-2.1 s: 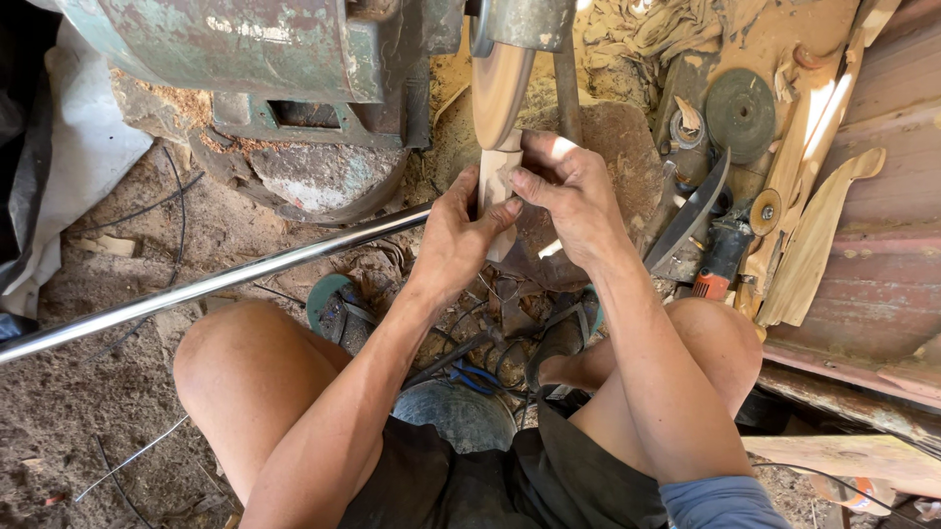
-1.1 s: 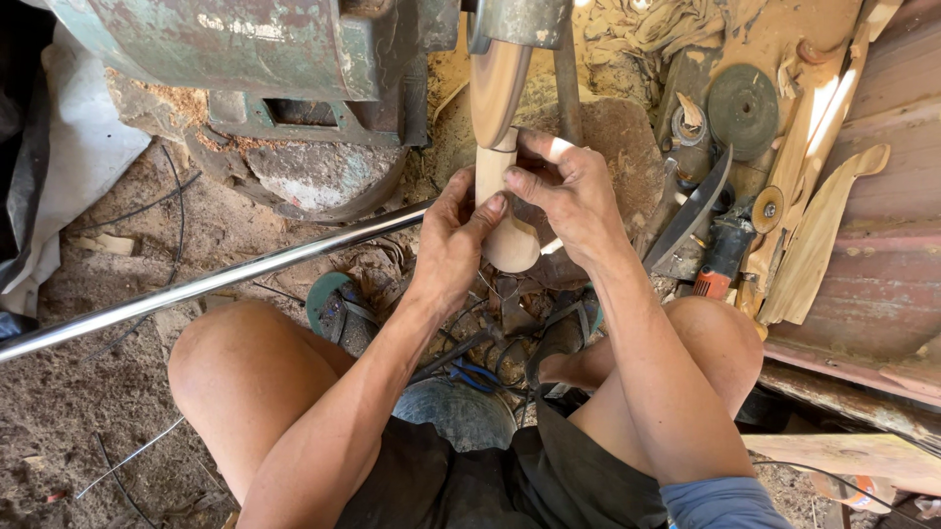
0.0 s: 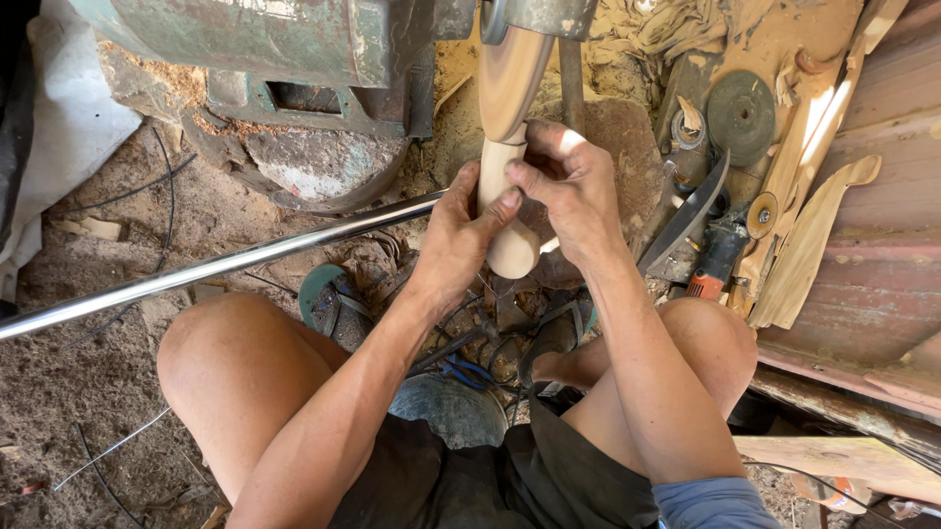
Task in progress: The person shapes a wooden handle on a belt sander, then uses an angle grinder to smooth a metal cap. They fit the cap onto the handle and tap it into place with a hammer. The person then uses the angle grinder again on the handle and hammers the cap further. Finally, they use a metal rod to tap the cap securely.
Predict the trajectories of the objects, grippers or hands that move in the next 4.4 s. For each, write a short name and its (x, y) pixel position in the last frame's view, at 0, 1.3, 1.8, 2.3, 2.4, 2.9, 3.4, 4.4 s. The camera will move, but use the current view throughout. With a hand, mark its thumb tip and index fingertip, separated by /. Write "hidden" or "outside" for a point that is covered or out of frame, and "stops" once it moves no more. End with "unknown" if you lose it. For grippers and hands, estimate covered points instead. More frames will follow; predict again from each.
pale carved wooden handle: (501, 198) (501, 187) (499, 195) (500, 180) (502, 178) (502, 179) (500, 178) (533, 195)
left hand: (518, 193)/(508, 163) (516, 205)/(479, 173) (514, 197)/(512, 177) (518, 204)/(489, 170) (519, 202)/(497, 173) (522, 207)/(493, 173) (517, 199)/(493, 166) (546, 234)/(527, 180)
right hand: (508, 168)/(513, 128) (508, 176)/(517, 126) (514, 179)/(516, 128) (510, 179)/(518, 126) (513, 178)/(518, 124) (509, 177)/(519, 124) (509, 173)/(521, 125) (540, 219)/(545, 169)

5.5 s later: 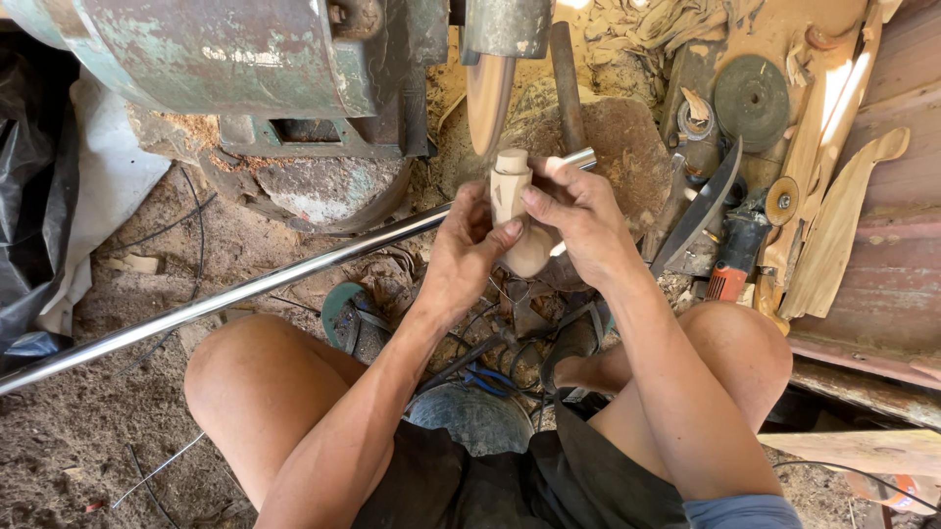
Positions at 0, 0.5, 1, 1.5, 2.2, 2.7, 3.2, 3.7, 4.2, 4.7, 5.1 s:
pale carved wooden handle: (512, 204) (504, 212) (497, 219) (552, 227) (497, 252) (485, 298) (523, 259) (530, 194) hidden hidden hidden
shiny metal ring cap: hidden hidden hidden hidden (707, 103) (697, 133) (740, 119) (636, 188) (613, 240) (593, 239) (616, 230)
black and orange angle grinder: (743, 241) (743, 241) (743, 241) (743, 241) (743, 241) (743, 241) (743, 241) (743, 241) (743, 241) (746, 246) (801, 255)
left hand: (522, 224)/(509, 185) (480, 194)/(505, 177) (468, 190)/(507, 189) (556, 258)/(564, 196) (545, 226)/(537, 214) (544, 233)/(542, 236) (550, 239)/(550, 231) (517, 211)/(539, 178) (599, 228)/(608, 218) (588, 234)/(593, 216) (588, 233)/(596, 220)
right hand: (521, 192)/(514, 161) (513, 178)/(504, 146) (498, 183)/(522, 154) (569, 251)/(587, 208) (752, 155)/(758, 140) (679, 132)/(686, 126) (747, 132)/(736, 101) (645, 203)/(641, 170) (710, 230)/(718, 207) (719, 247)/(764, 247) (810, 240)/(786, 239)

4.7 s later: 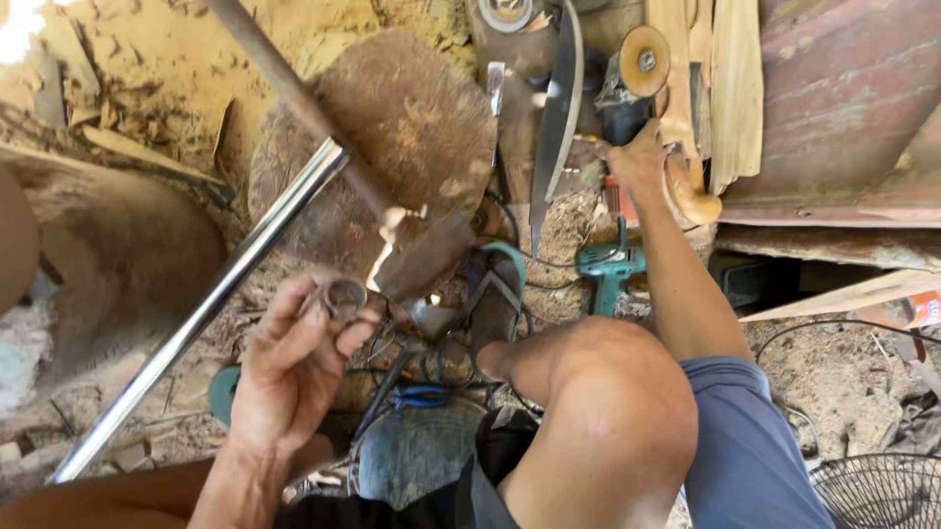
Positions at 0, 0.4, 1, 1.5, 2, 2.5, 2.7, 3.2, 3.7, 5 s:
shiny metal ring cap: (344, 298) (333, 299) (247, 416) (253, 456) (271, 434) (277, 449) (279, 457) (273, 450) (292, 461) (240, 414)
black and orange angle grinder: (625, 129) (639, 153) (644, 375) (460, 379) (457, 347) (461, 335) (459, 333) (459, 327) (465, 331) (441, 417)
left hand: (319, 310)/(330, 272) (306, 317)/(317, 289) (222, 407)/(234, 423) (234, 450)/(243, 405) (254, 429)/(252, 415) (325, 442)/(268, 430) (339, 436)/(264, 441) (333, 433)/(282, 433) (287, 460)/(283, 402) (286, 412)/(236, 370)
right hand: (601, 141)/(649, 116) (642, 129)/(625, 133) (758, 432)/(672, 247) (510, 416)/(436, 306) (460, 351)/(425, 301) (459, 337)/(430, 291) (456, 330)/(433, 290) (458, 320)/(434, 289) (466, 303)/(442, 275) (435, 440)/(410, 383)

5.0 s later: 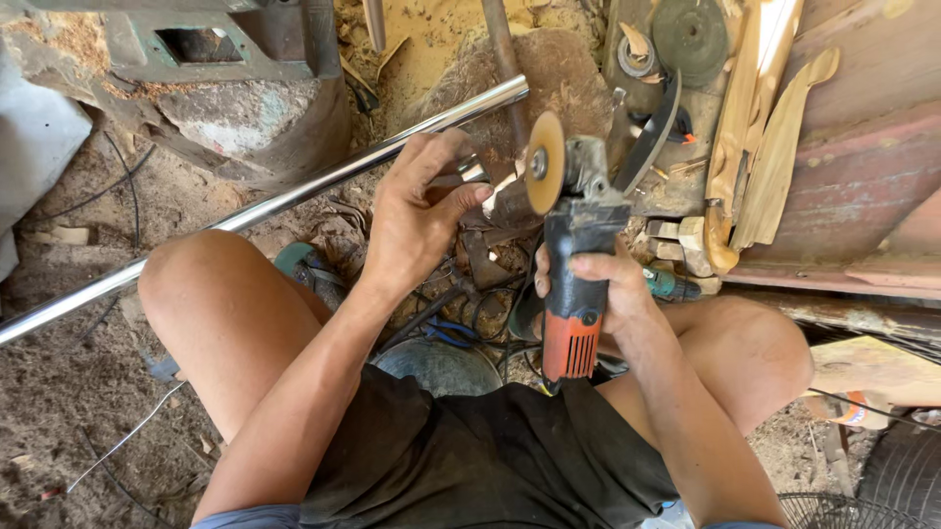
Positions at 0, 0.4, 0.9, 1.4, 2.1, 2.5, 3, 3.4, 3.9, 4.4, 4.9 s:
shiny metal ring cap: (470, 170) (496, 155) (493, 158) (490, 162) (484, 166) (478, 156) (484, 158) (485, 161) (478, 151) (487, 160) (493, 155)
black and orange angle grinder: (579, 262) (556, 272) (554, 277) (551, 278) (566, 266) (565, 266) (550, 273) (546, 277) (577, 255) (562, 268) (556, 269)
left hand: (484, 195)/(476, 141) (495, 184)/(490, 138) (493, 184)/(492, 152) (491, 181)/(487, 148) (467, 162)/(477, 141) (474, 177)/(469, 140) (483, 160)/(482, 136) (475, 156)/(477, 152) (480, 162)/(474, 141) (468, 171)/(469, 130) (487, 162)/(488, 132)
right hand: (579, 268)/(553, 236) (554, 283)/(528, 250) (548, 289)/(524, 253) (541, 287)/(521, 255) (554, 267)/(537, 242) (553, 271)/(538, 244) (542, 284)/(517, 250) (536, 283)/(517, 256) (569, 257)/(553, 238) (550, 276)/(535, 247) (546, 281)/(526, 251)

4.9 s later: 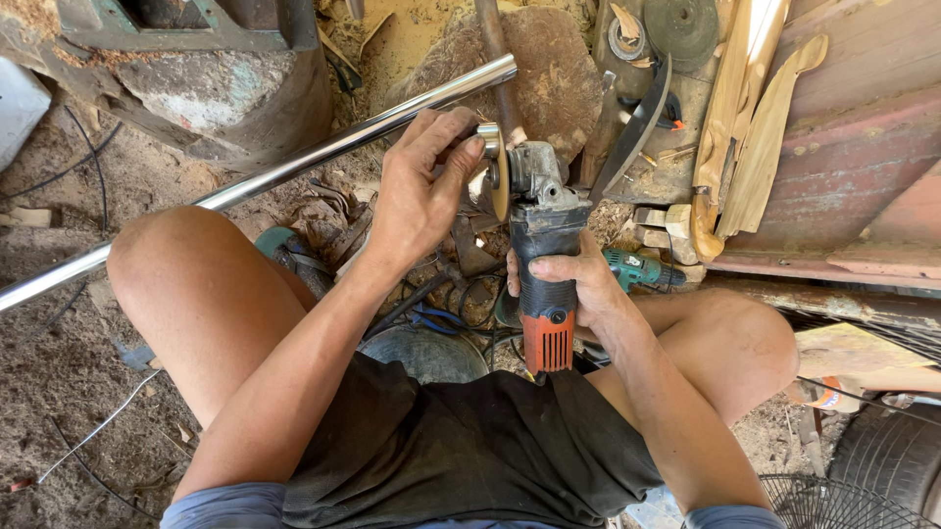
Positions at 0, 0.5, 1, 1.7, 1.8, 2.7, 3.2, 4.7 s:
shiny metal ring cap: (487, 140) (490, 147) (486, 148) (511, 165) (556, 167) (617, 193) (538, 228) (573, 194)
black and orange angle grinder: (548, 259) (542, 266) (540, 269) (692, 190) (759, 153) (762, 174) (719, 153) (712, 139)
left hand: (481, 147)/(482, 116) (480, 136)/(477, 128) (477, 145)/(476, 131) (502, 154)/(523, 133) (568, 184)/(560, 154) (615, 203)/(615, 186) (538, 233)/(529, 217) (571, 216)/(559, 182)
right hand: (538, 270)/(518, 241) (533, 275)/(514, 245) (531, 277)/(513, 249) (706, 169)/(670, 151) (784, 126)/(745, 118) (787, 172)/(736, 169) (717, 151)/(699, 159) (580, 229)/(562, 169)

